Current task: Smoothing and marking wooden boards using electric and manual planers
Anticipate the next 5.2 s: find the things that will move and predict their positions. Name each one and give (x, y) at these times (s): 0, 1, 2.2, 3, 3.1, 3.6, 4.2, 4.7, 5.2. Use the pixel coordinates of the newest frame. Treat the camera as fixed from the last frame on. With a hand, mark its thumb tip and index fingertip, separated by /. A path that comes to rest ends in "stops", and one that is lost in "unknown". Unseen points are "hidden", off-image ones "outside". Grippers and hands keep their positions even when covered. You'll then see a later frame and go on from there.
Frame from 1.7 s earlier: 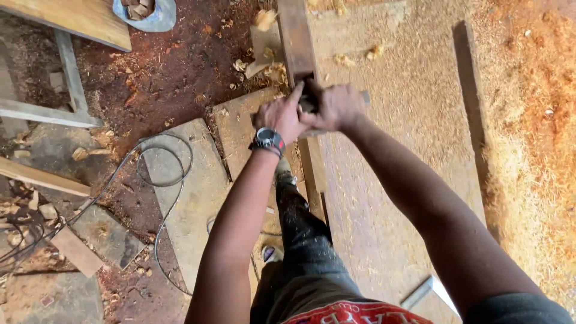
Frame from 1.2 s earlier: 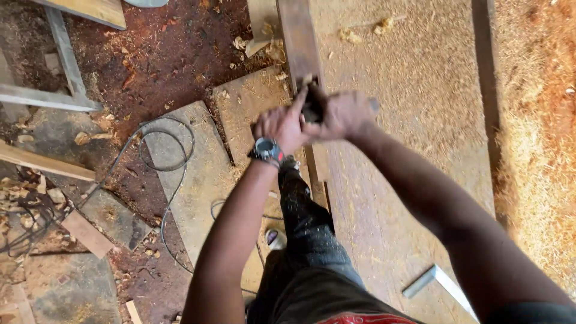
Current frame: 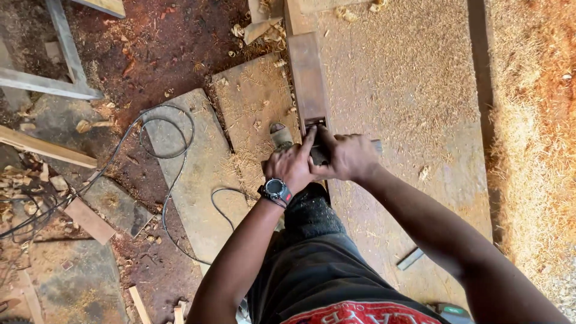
wooden hand plane: (314, 117) outside (337, 117) outside (297, 7) (310, 124) outside (300, 67) (296, 35)
left hand: (313, 165)/(315, 126) outside (324, 160)/(315, 126) (299, 21)/outside (299, 40)/outside (310, 173)/(307, 137) outside (301, 112)/(298, 74) (299, 72)/(293, 31)
right hand: (306, 180)/(320, 129) outside (307, 172)/(318, 132) (279, 8)/outside (279, 32)/(301, 7) (300, 179)/(314, 135) outside (286, 120)/(302, 74) (282, 80)/(303, 40)

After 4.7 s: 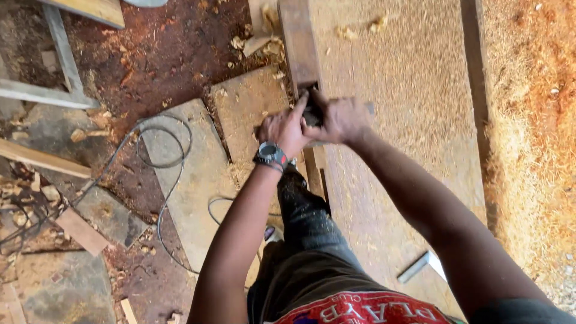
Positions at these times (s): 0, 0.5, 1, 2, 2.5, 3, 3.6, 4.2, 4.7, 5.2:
wooden hand plane: (308, 85) (304, 53) outside (404, 164) stops
metal try square: (434, 263) (434, 263) (434, 263) (449, 281) (467, 262) (343, 128) (295, 4) hidden hidden hidden
left hand: (311, 130)/(308, 93) (309, 91)/(304, 52) outside (213, 216)/(195, 209) (243, 199)/(241, 184) (313, 165)/(317, 132) (276, 18)/outside unknown
right hand: (298, 139)/(312, 93) (294, 99)/(312, 60) outside (409, 236)/(435, 249) (428, 228)/(454, 234) (307, 171)/(316, 158) (454, 218)/(452, 219) (439, 219)/(442, 224) (438, 217)/(441, 220) (436, 216)/(439, 219)

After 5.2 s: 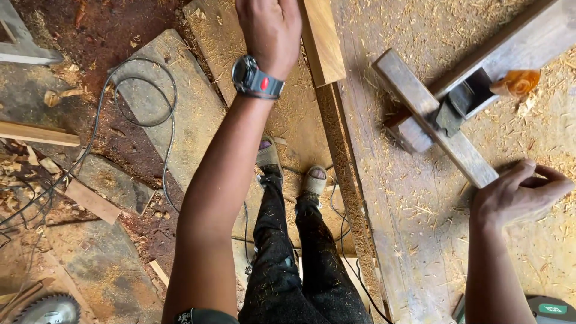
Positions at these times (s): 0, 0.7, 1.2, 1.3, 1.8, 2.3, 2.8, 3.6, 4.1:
wooden hand plane: (481, 86) (481, 86) (481, 86) (481, 86) (496, 77) outside (346, 84) outside outside
right hand: (535, 167)/(540, 171) (535, 166)/(537, 171) (466, 143)/(498, 125) (416, 133)/(461, 109) (450, 132)/(488, 100) (308, 37)/outside (348, 208)/(360, 110) unknown

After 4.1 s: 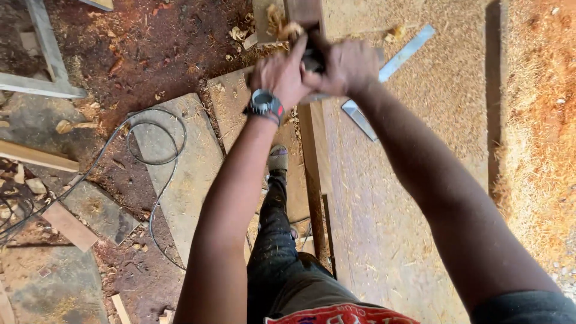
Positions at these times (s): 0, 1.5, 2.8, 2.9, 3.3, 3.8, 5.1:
wooden hand plane: (308, 34) hidden (444, 224) (444, 224) (444, 224) (444, 224) (431, 215)
square wooden board: (314, 126) (314, 126) (314, 126) (310, 85) (310, 112) (370, 135) (418, 120)

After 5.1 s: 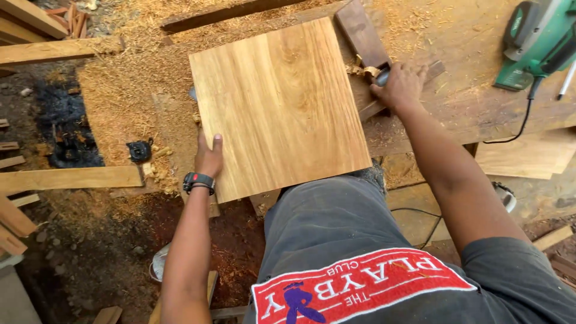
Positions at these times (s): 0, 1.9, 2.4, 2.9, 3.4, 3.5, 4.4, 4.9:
square wooden board: (277, 108) (328, 121) (348, 118) (371, 85) (379, 85) (383, 82) (360, 82) (360, 82)
metal try square: (247, 120) (247, 120) (247, 120) (247, 120) (235, 129) (236, 125) (293, 91) (418, 114)
white and black pen: (567, 79) (567, 79) (572, 68) outside (455, 103) (457, 97) (465, 121) (499, 194)
left hand: (218, 134)/(203, 125) (343, 186)/(340, 196) (345, 185)/(347, 188) (377, 151)/(381, 169) (266, 140)/(259, 154) (266, 134)/(255, 146) (317, 117)/(311, 101) (409, 165)/(423, 157)
right hand: (365, 86)/(396, 67) outside (562, 63)/outside outside (450, 104)/(444, 106) (451, 101)/(445, 103) (461, 126)/(450, 126) (494, 196)/(484, 193)

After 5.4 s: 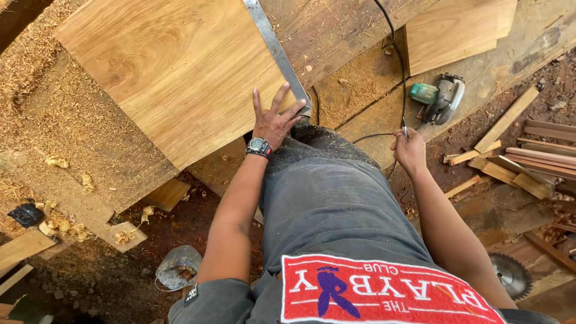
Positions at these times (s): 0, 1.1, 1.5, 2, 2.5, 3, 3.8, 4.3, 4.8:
white and black pen: (405, 131) (408, 133) (408, 130) (389, 127) (339, 70) (308, 71) (308, 94) stops
left hand: (303, 115)/(308, 98) (300, 116)/(306, 99) (301, 116)/(307, 99) (304, 119)/(298, 81) (300, 120)/(292, 72) (301, 125)/(290, 69) unknown
right hand: (399, 134)/(391, 133) (403, 136)/(400, 136) (403, 135)/(401, 134) (392, 130)/(387, 119) (322, 68)/(325, 63) (293, 78)/(296, 67) (292, 115)/(298, 92) (286, 118)/(298, 91) (283, 119)/(295, 90)

